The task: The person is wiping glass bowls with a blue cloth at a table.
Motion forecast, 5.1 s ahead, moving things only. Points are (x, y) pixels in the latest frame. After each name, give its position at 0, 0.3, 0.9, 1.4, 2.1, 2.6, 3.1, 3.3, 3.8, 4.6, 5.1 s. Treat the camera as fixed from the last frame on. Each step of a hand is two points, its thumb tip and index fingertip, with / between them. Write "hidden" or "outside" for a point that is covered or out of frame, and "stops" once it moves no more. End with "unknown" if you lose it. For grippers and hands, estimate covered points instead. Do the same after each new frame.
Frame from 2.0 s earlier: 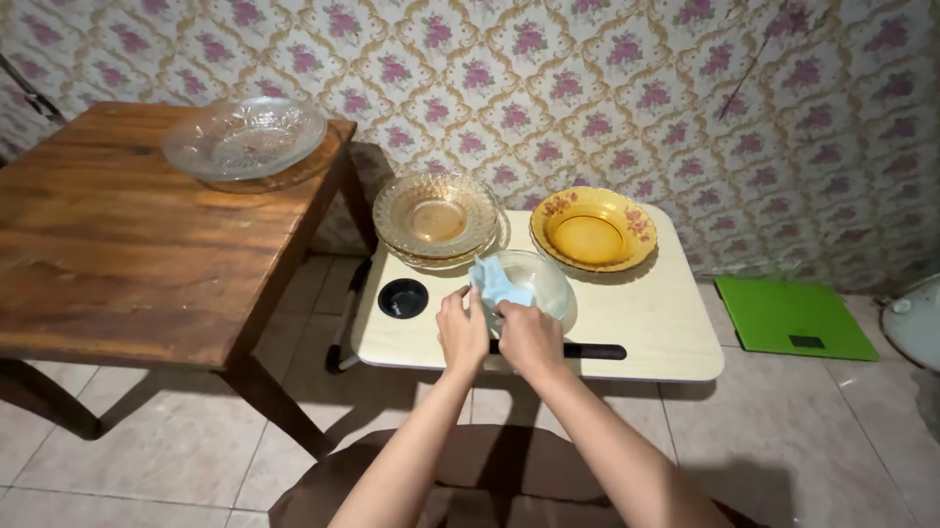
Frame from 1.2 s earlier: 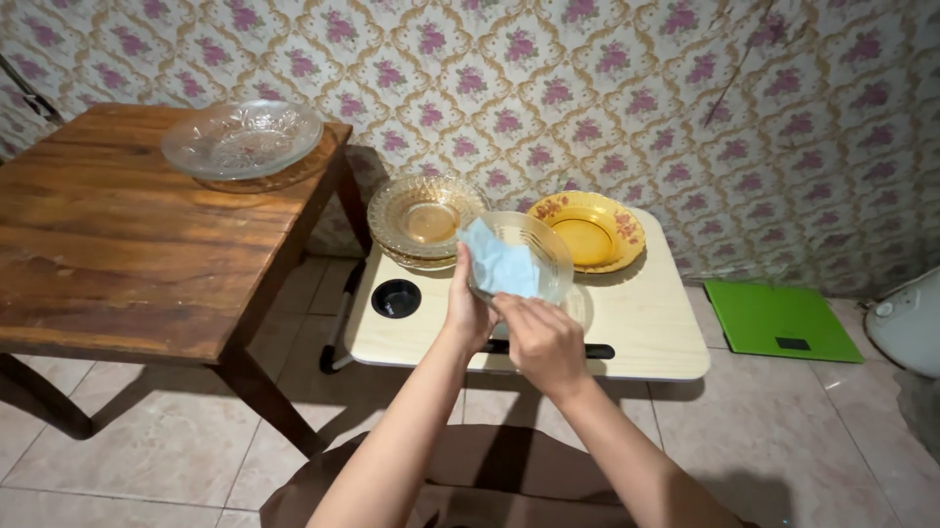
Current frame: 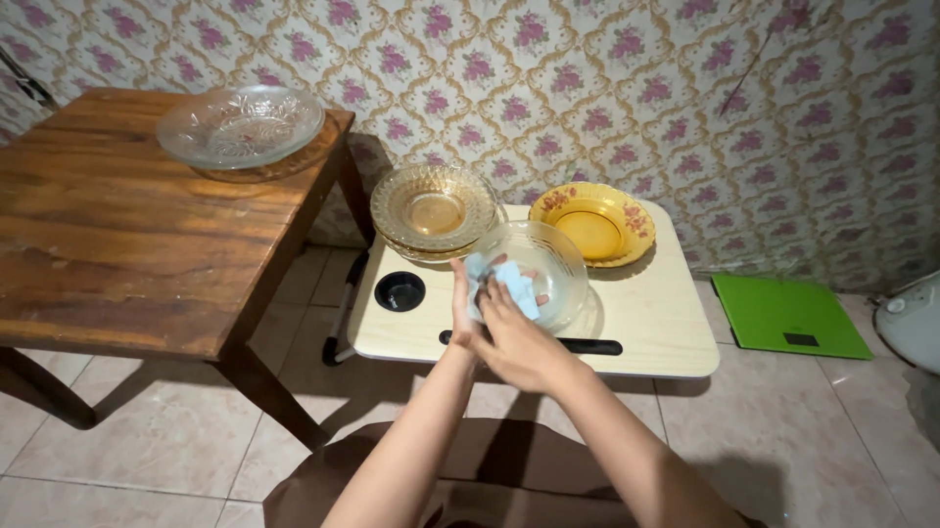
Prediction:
light blue cloth: (504, 286) (520, 298) (527, 272) (548, 281) (530, 299) (543, 263) (545, 292) (566, 270) (529, 256) (527, 247) (554, 262)
clear ribbed glass bowl: (529, 274) (511, 269) (546, 271) (532, 265) (528, 269) (550, 274) (533, 267) (533, 269) (557, 275) (551, 264) (529, 262)
left hand: (449, 262)/(506, 256) (436, 260)/(488, 251) (464, 260)/(515, 255) (459, 251)/(509, 245) (449, 256)/(509, 250) (468, 256)/(510, 259) (461, 254)/(509, 249) (461, 256)/(513, 253) (473, 257)/(524, 248) (474, 259)/(513, 249) (464, 259)/(510, 251)
right hand: (456, 337)/(486, 283) (470, 341)/(508, 294) (480, 323)/(507, 265) (501, 322)/(541, 277) (477, 345)/(517, 300) (485, 323)/(519, 256) (484, 351)/(525, 301) (500, 330)/(553, 277) (488, 315)/(504, 255) (487, 315)/(504, 255) (497, 327)/(543, 275)

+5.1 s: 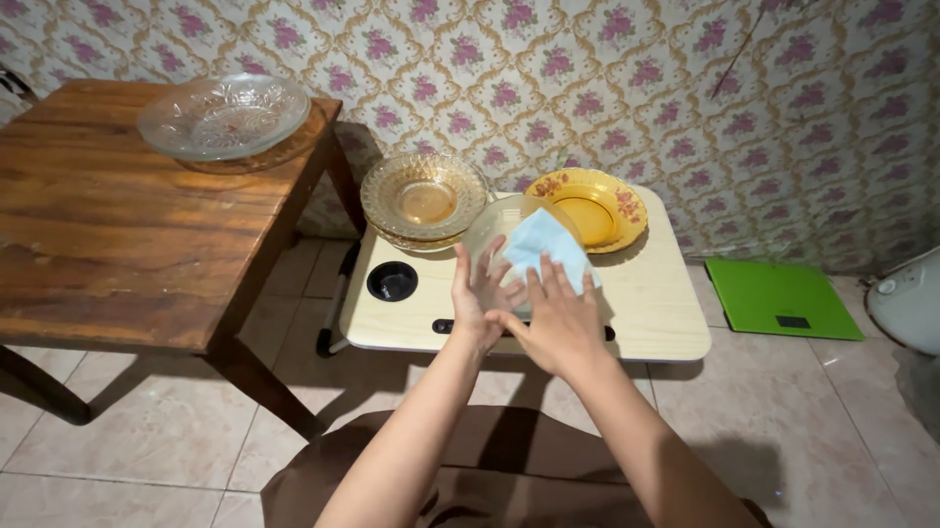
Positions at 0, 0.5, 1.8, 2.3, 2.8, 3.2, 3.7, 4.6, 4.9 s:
light blue cloth: (546, 249) (517, 272) (539, 238) (536, 276) (534, 254) (538, 267) (521, 243) (509, 231) (498, 267)
clear ribbed glass bowl: (521, 251) (531, 256) (547, 257) (528, 250) (543, 250) (524, 248) (541, 251) (535, 252) (515, 247)
right hand: (489, 317)/(535, 263) (472, 336)/(503, 281) (475, 300)/(520, 236) (479, 328)/(515, 281) (474, 299)/(501, 243) (477, 311)/(524, 274) (477, 297)/(496, 234) (466, 293)/(490, 225) (463, 318)/(480, 270)

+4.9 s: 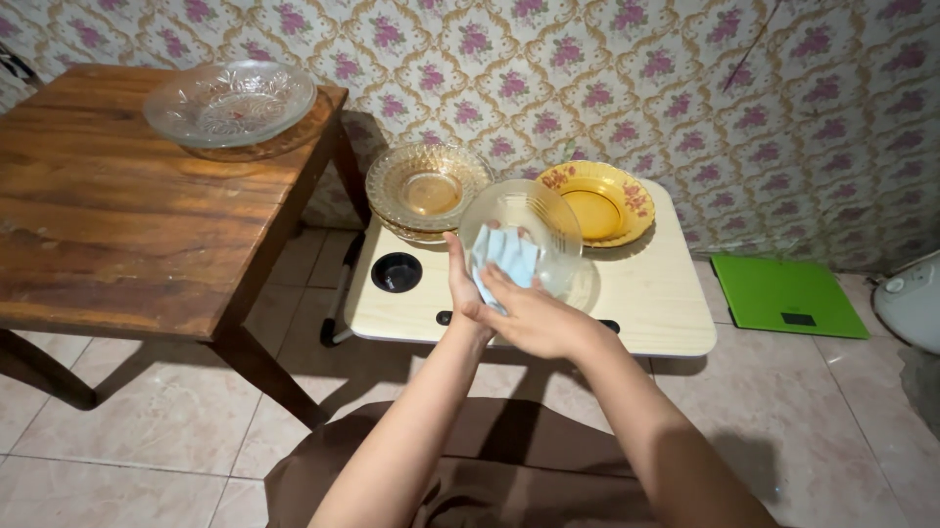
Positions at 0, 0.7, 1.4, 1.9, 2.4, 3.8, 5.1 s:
light blue cloth: (504, 260) (505, 243) (529, 222) (528, 257) (532, 210) (510, 271) (566, 254)
clear ribbed glass bowl: (520, 239) (527, 242) (543, 246) (523, 237) (546, 248) (512, 240) (525, 252)
left hand: (443, 237)/(496, 225) (444, 240)/(502, 223) (454, 242)/(507, 218) (443, 234)/(501, 221) (452, 240)/(514, 225) (437, 234)/(493, 225) (471, 234)/(492, 224)
right hand: (468, 310)/(485, 262) (464, 301)/(481, 247) (467, 281)/(502, 211) (478, 317)/(506, 272) (471, 283)/(503, 208) (480, 332)/(495, 275) (569, 247)/(552, 241)

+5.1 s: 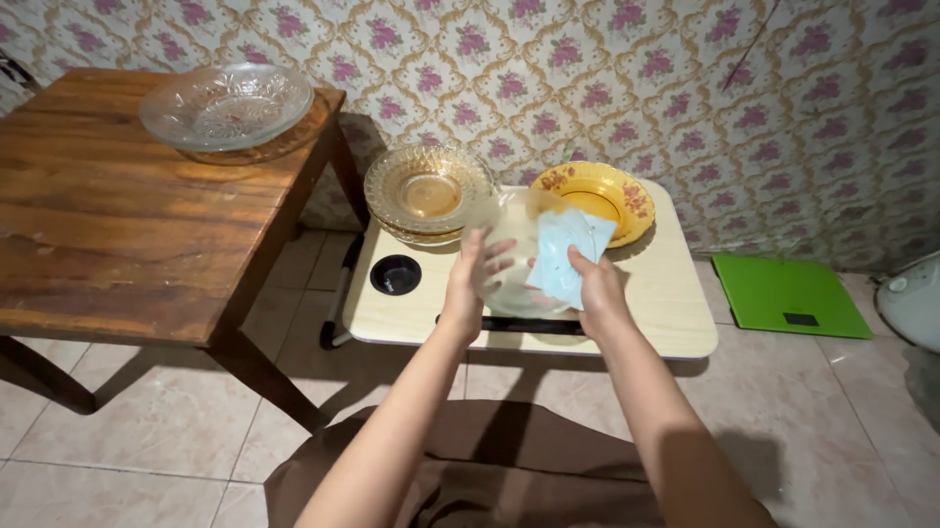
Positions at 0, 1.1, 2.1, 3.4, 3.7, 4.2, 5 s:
light blue cloth: (567, 254) (540, 270) (547, 275) (453, 250) (339, 239) (258, 244) (267, 237)
clear ribbed glass bowl: (526, 252) (526, 246) (528, 257) (390, 208) (269, 206) (191, 231) (185, 227)
left hand: (472, 234)/(493, 224) (474, 253)/(485, 245) (467, 243)/(495, 238) (319, 213)/(326, 236) (166, 222)/(183, 247) (68, 251)/(99, 278) (60, 228)/(74, 281)
right hand: (571, 248)/(554, 241) (554, 268)/(533, 250) (568, 261)/(533, 253) (444, 221)/(446, 241) (325, 204)/(334, 230) (240, 211)/(263, 237) (243, 177)/(277, 214)

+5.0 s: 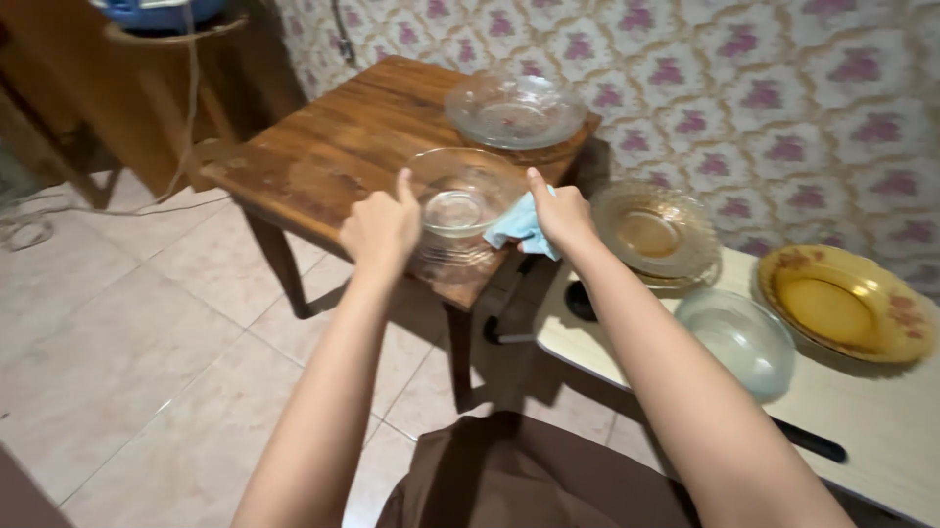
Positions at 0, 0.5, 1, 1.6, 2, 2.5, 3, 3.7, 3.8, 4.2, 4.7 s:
light blue cloth: (523, 226) (738, 268) (822, 331) (827, 352) (825, 340) (792, 299) (830, 343) (832, 343) (833, 336) (790, 369) (840, 325)
clear ribbed glass bowl: (733, 345) (733, 345) (744, 343) (752, 345) (760, 339) (823, 330) (815, 349) (807, 343) (810, 345) (779, 336) (801, 356)
left hand: (403, 173)/(387, 213) (710, 295)/(708, 272) (695, 333)/(676, 301) (693, 317)/(685, 298) (718, 305)/(705, 284) (763, 292)/(739, 283) (737, 305)/(755, 309) (731, 297)/(745, 301) (736, 297)/(751, 302) (713, 294)/(730, 301) (718, 306)/(738, 311)
right hand: (531, 171)/(535, 209) (744, 260)/(751, 275) (829, 358)/(833, 342) (787, 374)/(826, 360) (825, 357)/(825, 351) (775, 318)/(786, 300) (723, 402)/(788, 332) (733, 377)/(793, 326) (736, 370)/(776, 311) (735, 394)/(732, 352) (735, 360)/(802, 304)

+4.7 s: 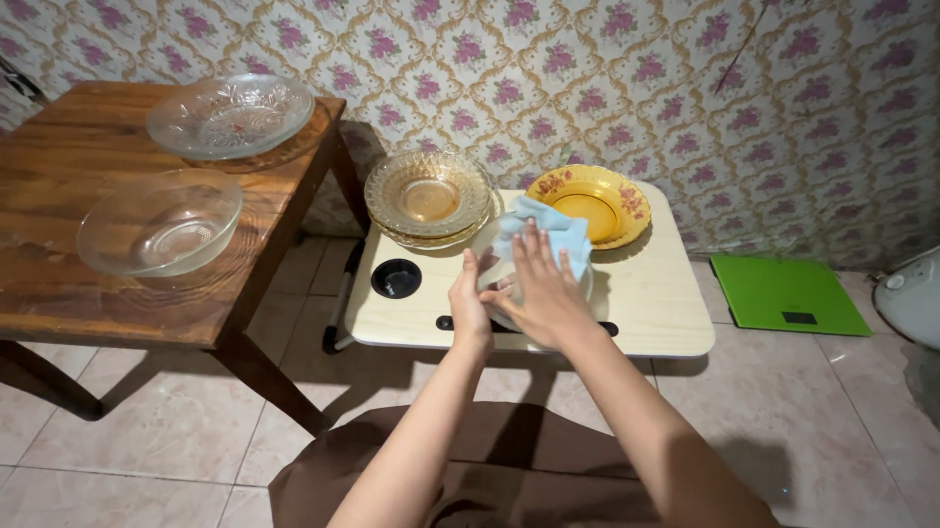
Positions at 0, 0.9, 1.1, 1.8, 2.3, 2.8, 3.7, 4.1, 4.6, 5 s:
light blue cloth: (543, 236) (522, 243) (511, 271) (508, 266) (525, 244) (543, 261) (544, 249) (506, 264) (550, 232) (505, 254)
clear ribbed glass bowl: (535, 270) (532, 264) (521, 262) (526, 257) (537, 258) (516, 256) (531, 261) (523, 252) (535, 259) (526, 253)
right hand: (483, 296)/(518, 229) (474, 302)/(489, 247) (469, 321)/(485, 276) (473, 314)/(486, 264) (479, 288)/(504, 223) (485, 312)/(530, 270) (470, 292)/(524, 239) (474, 307)/(474, 267) (478, 277)/(531, 217) (473, 289)/(479, 249)

